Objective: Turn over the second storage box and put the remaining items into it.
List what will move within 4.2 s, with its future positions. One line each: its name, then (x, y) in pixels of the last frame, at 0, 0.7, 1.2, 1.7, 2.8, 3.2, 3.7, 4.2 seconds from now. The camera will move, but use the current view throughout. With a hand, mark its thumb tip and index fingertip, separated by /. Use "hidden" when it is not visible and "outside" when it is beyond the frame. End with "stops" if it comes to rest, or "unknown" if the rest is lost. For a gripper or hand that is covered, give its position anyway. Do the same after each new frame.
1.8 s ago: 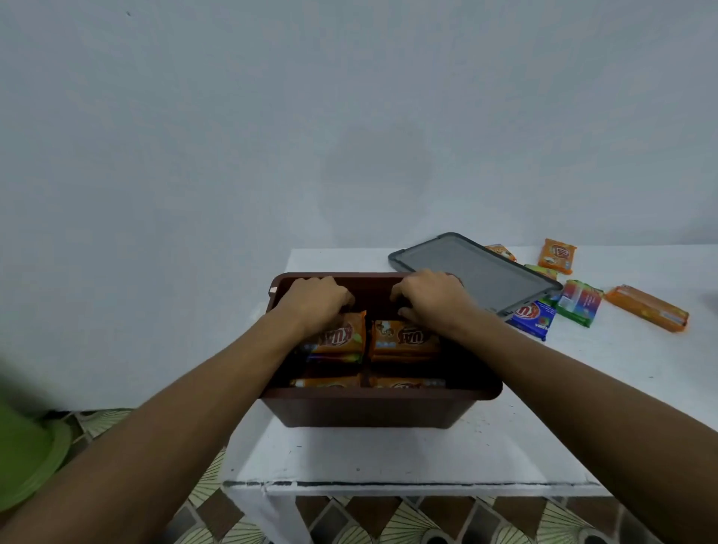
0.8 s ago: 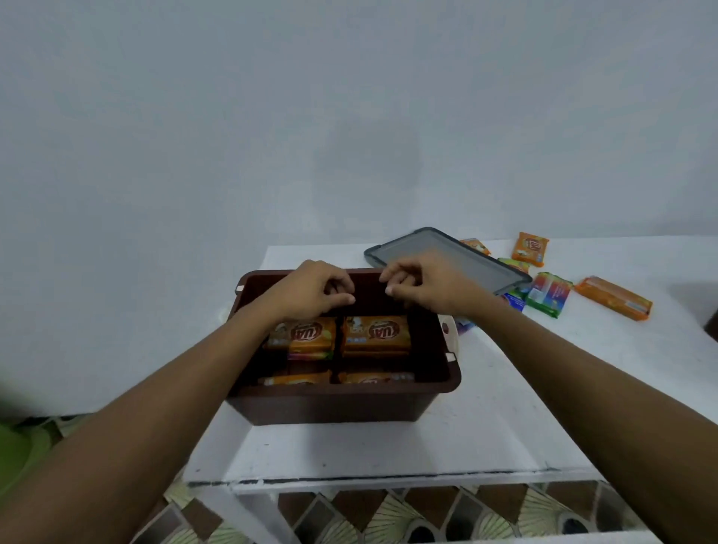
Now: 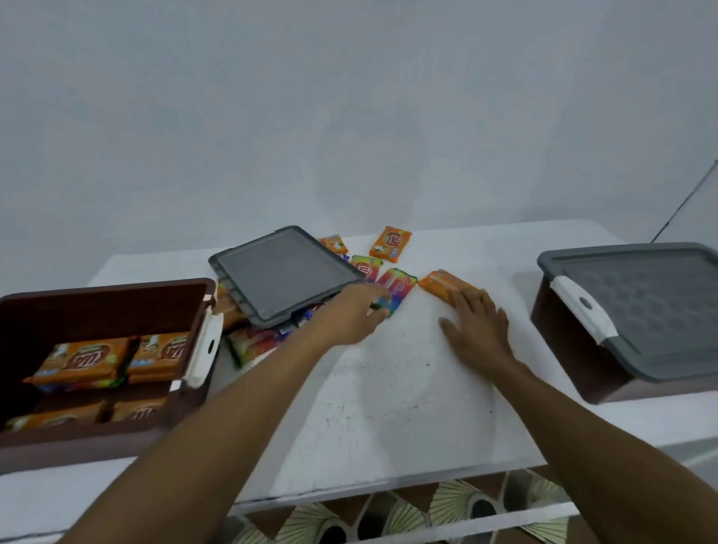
gray box lid: (285, 274) (285, 274) (285, 274) (285, 274) (285, 274) (285, 274) (285, 274) (265, 262)
rainbow snack packet: (394, 289) (393, 281) (376, 281) (130, 304) (41, 414) stops
orange snack packet: (448, 287) (462, 302) (443, 285) (205, 292) (118, 405) (142, 407) stops
left hand: (389, 307)/(391, 294) (388, 300)/(384, 265) (373, 271)/(369, 267) (126, 291)/(137, 288) (69, 386)/(84, 397) (115, 298)/(130, 304) (290, 267)/(297, 273) (301, 285)/(304, 278)
right hand: (443, 318)/(453, 292) (477, 293)/(478, 296) (447, 275)/(451, 278) (202, 279)/(203, 265) (126, 387)/(132, 392) (247, 278)/(229, 277) (372, 278)/(363, 281) (330, 257)/(323, 253)

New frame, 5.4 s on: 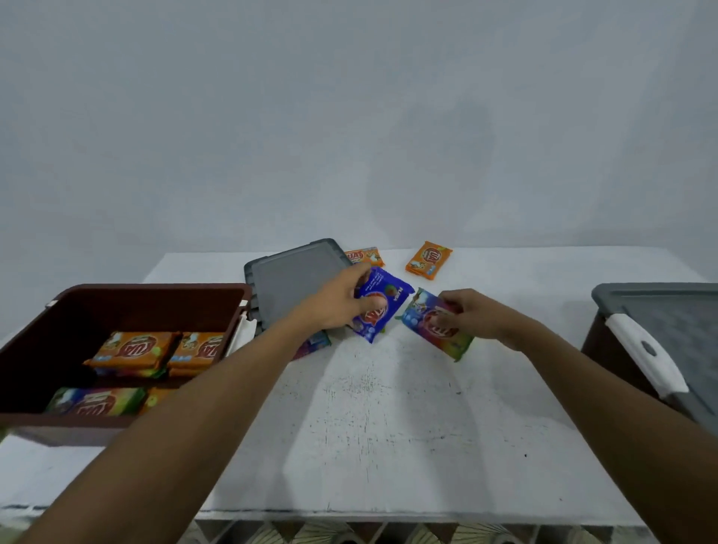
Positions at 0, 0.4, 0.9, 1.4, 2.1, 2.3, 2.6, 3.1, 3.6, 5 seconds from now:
gray box lid: (300, 280) (300, 280) (300, 280) (300, 280) (300, 280) (300, 280) (348, 316) (418, 356) (439, 366) (447, 358)
blue snack packet: (378, 303) (264, 281) (112, 345) (132, 348) (128, 343) stops
rainbow snack packet: (438, 323) (363, 287) (200, 327) (213, 340) stops
orange snack packet: hidden hidden hidden hidden hidden hidden hidden (283, 312) (283, 312) (159, 265)
green snack packet: hidden hidden hidden (332, 317) (332, 317) (332, 317) (332, 317) (332, 317) (332, 317) (247, 256)
left hand: (387, 299)/(380, 278) (271, 262)/(277, 262) (125, 335)/(137, 325) (139, 337)/(160, 320) (141, 323)/(155, 312) (164, 279)/(171, 281) (236, 264)/(240, 267) (305, 279)/(303, 282) (331, 296)/(330, 285) (188, 254)/(200, 260)
right hand: (428, 316)/(430, 310) (341, 278)/(342, 275) (165, 322)/(170, 315) (183, 330)/(188, 312) (180, 285)/(188, 290) (269, 265)/(277, 270) (321, 314)/(335, 307) (390, 328)/(399, 311) (381, 303)/(386, 280) (243, 249)/(242, 248)

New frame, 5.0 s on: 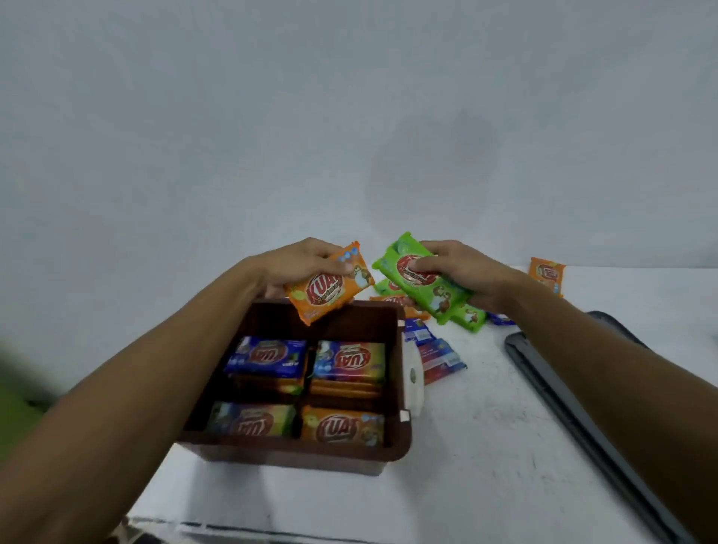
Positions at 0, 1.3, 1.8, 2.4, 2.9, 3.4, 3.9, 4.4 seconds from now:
orange snack packet: (329, 283) (253, 416) stops
green snack packet: (420, 276) (340, 418) stops
green snack packet: (406, 277) (406, 277) (406, 277) (405, 274) (325, 261) (265, 345) (270, 354) (275, 350)
green snack packet: (466, 315) (466, 315) (466, 315) (458, 303) (413, 276) (350, 349) (342, 350) (343, 354)
left hand: (351, 272)/(357, 277) (306, 347)/(319, 347) (404, 266)/(401, 266) (406, 272)/(401, 266) (343, 241)/(340, 251) (283, 335)/(288, 333) (279, 334)/(285, 316) (277, 361)/(288, 337)
right hand: (408, 268)/(398, 265) (345, 339)/(346, 346) (460, 300)/(460, 295) (453, 295)/(454, 281) (395, 261)/(394, 264) (330, 341)/(325, 326) (327, 341)/(326, 317) (322, 356)/(334, 337)

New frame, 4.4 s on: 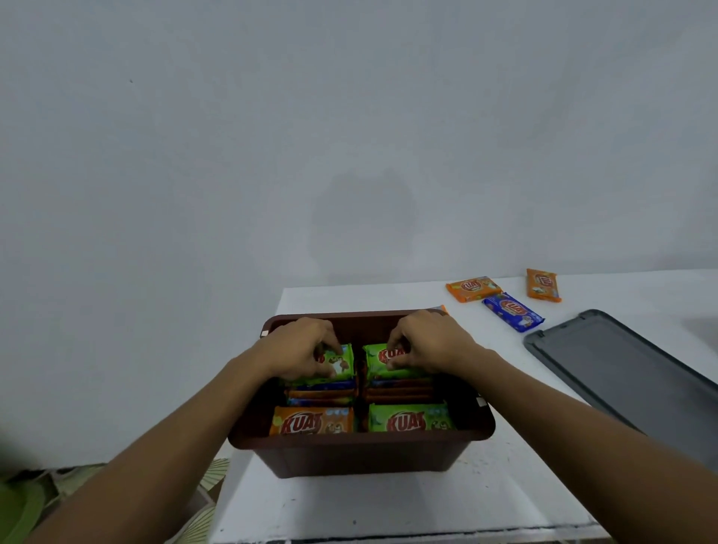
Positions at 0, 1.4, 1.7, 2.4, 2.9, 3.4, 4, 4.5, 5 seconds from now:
green snack packet: (325, 365) (342, 358) stops
blue snack packet: (452, 333) (452, 333) (449, 331) (450, 301) (407, 281) (328, 356) (312, 413) (310, 421) (310, 421)
blue snack packet: (513, 312) (506, 310) (505, 310) (512, 301) (474, 288) (439, 321) (406, 412) stops
left hand: (339, 372)/(342, 349) (435, 312)/(433, 296) (452, 330)/(446, 304) (454, 294)/(443, 293) (423, 268)/(411, 270) (350, 338)/(348, 340) (335, 398)/(341, 392) (352, 375)/(359, 372) (442, 275)/(442, 279)
right hand: (383, 362)/(386, 346) (498, 316)/(500, 293) (497, 316)/(499, 292) (511, 284)/(512, 296) (462, 277)/(457, 279) (416, 299)/(408, 321) (393, 396)/(380, 394) (401, 345)/(396, 353) (477, 373)/(454, 347)

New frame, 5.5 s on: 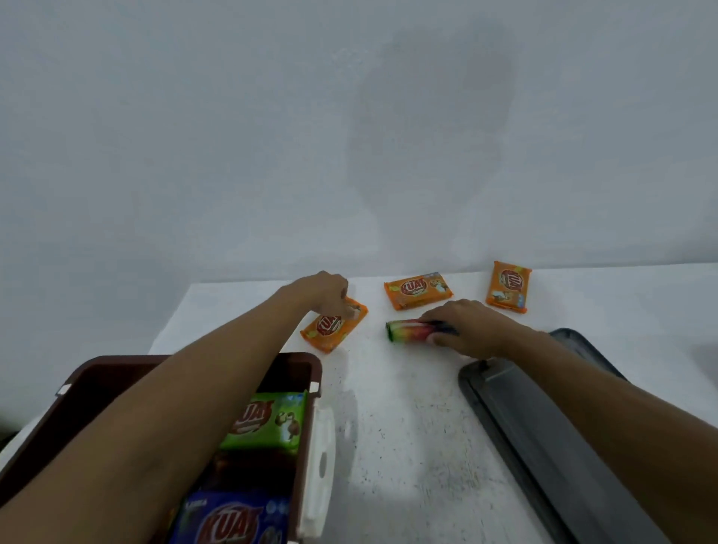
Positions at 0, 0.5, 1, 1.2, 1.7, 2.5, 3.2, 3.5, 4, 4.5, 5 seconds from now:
orange snack packet: (333, 324) (330, 300) (157, 363) (138, 424) (158, 420) (164, 407) stops
rainbow snack packet: (417, 331) (413, 310) (273, 355) (244, 413) (238, 424) (245, 410) stops
orange snack packet: (417, 290) (417, 290) (417, 290) (417, 290) (417, 290) (417, 290) (428, 288) (424, 290) (401, 298) (298, 308) (126, 485)
orange snack packet: (508, 286) (508, 286) (508, 286) (508, 286) (508, 286) (508, 286) (506, 285) (495, 286) (474, 290) (418, 297) (285, 450)
left hand: (358, 315)/(340, 296) (351, 287)/(345, 291) (186, 347)/(178, 333) (164, 407)/(170, 393) (169, 436)/(185, 405) (196, 378)/(197, 379) (438, 299)/(428, 298) (434, 295)/(422, 274) (422, 280)/(413, 284) (314, 281)/(323, 300) (138, 477)/(150, 474)
right hand: (428, 333)/(422, 322) (412, 294)/(412, 302) (260, 345)/(264, 336) (232, 405)/(236, 388) (229, 411)/(239, 381) (285, 370)/(281, 370) (517, 299)/(515, 290) (492, 281)/(527, 269) (478, 288)/(480, 281) (401, 280)/(395, 294) (181, 491)/(184, 491)

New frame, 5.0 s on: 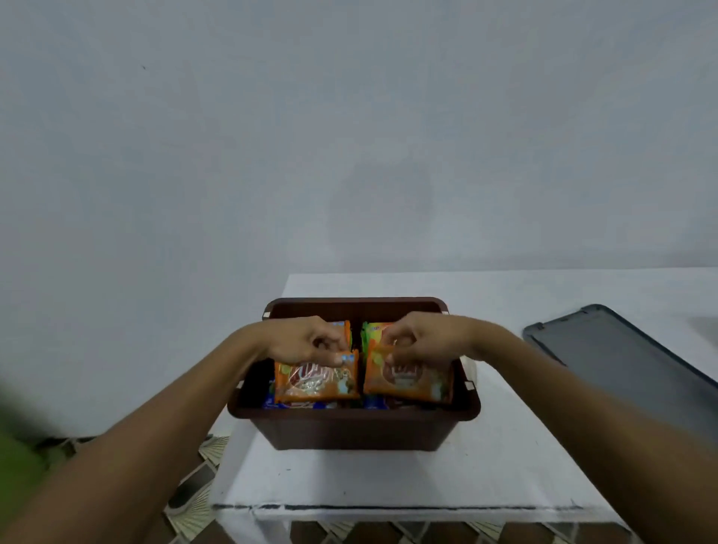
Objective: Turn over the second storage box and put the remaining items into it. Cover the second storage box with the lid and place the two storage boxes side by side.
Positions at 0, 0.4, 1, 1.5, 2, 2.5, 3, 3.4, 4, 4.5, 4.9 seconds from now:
brown storage box: (355, 378) (355, 378) (357, 378) (435, 371) (490, 374) (490, 374) (490, 374) (490, 374) (490, 374) (490, 374) (489, 402)
gray box lid: (628, 368) (628, 368) (628, 368) (628, 368) (628, 368) (646, 389) (675, 297) (546, 250) (477, 340) (482, 343) (483, 344)
orange snack packet: (316, 378) (305, 391) (409, 376) (409, 376) (409, 376) (409, 376) (409, 376) (409, 376) hidden hidden hidden
orange snack packet: (408, 374) (405, 390) (492, 382) (492, 382) (492, 382) (492, 382) (492, 382) (492, 382) hidden hidden hidden
left hand: (346, 358)/(344, 363) (329, 373)/(335, 375) (321, 328)/(311, 322) (391, 306)/(385, 309) (520, 291)/(507, 287) (629, 334)/(591, 317) (631, 222)/(575, 226) (398, 174)/(436, 216) (403, 301)/(397, 306) (423, 322)/(392, 301) (445, 343)/(400, 311)
right hand: (387, 357)/(384, 361) (389, 366)/(384, 371) (393, 340)/(389, 319) (468, 323)/(464, 313) (595, 330)/(589, 323) outside outside outside/(678, 254) (580, 313)/(557, 328) (598, 321)/(578, 313) (565, 348)/(553, 309)

